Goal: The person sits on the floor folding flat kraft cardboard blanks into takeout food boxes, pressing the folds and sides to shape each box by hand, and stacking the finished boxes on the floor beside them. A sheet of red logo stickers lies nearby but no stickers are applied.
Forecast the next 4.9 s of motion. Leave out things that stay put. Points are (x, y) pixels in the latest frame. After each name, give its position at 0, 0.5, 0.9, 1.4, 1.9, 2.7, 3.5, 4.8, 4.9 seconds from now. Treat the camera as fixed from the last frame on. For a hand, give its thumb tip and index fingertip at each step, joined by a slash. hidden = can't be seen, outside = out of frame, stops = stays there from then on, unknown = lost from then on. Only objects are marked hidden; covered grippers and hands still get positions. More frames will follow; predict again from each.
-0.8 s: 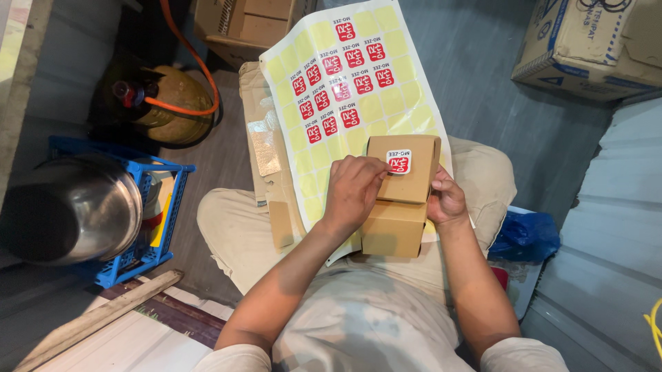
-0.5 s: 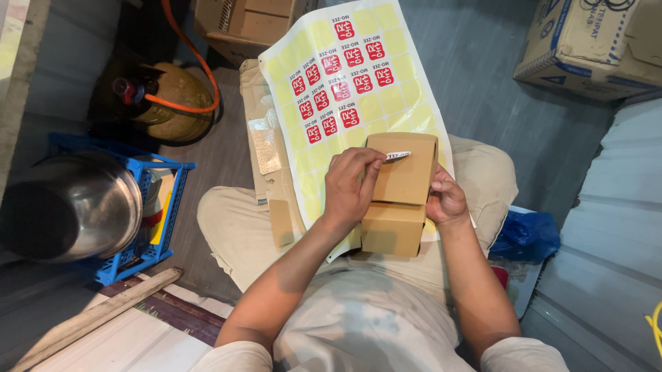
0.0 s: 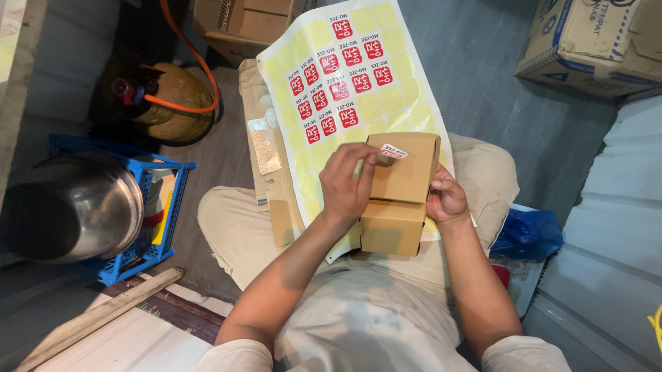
kraft takeout box: (398, 194) (399, 194) (401, 195) (404, 195) (407, 200) (355, 209) (354, 220) (268, 195) (273, 191)
red logo sticker: (393, 152) (400, 158) (400, 158) (404, 162) (409, 167) (361, 192) (379, 228) hidden hidden
yellow sheet of red stickers: (348, 112) (348, 112) (348, 112) (348, 112) (348, 112) (348, 112) (348, 112) (367, 130) (364, 129)
left hand: (372, 153)/(372, 149) (384, 167)/(385, 162) (385, 170)/(386, 162) (401, 211)/(405, 168) (407, 209)/(390, 146) (347, 217)/(303, 154) (314, 268)/(309, 214) (302, 197)/(289, 177) (289, 193)/(282, 180)
right hand: (436, 183)/(414, 155) (437, 183)/(417, 156) (439, 182)/(419, 155) (440, 181)/(419, 153) (446, 185)/(425, 150) (415, 196)/(391, 169) (426, 217)/(399, 173) (380, 198)/(396, 147) (373, 195)/(390, 146)

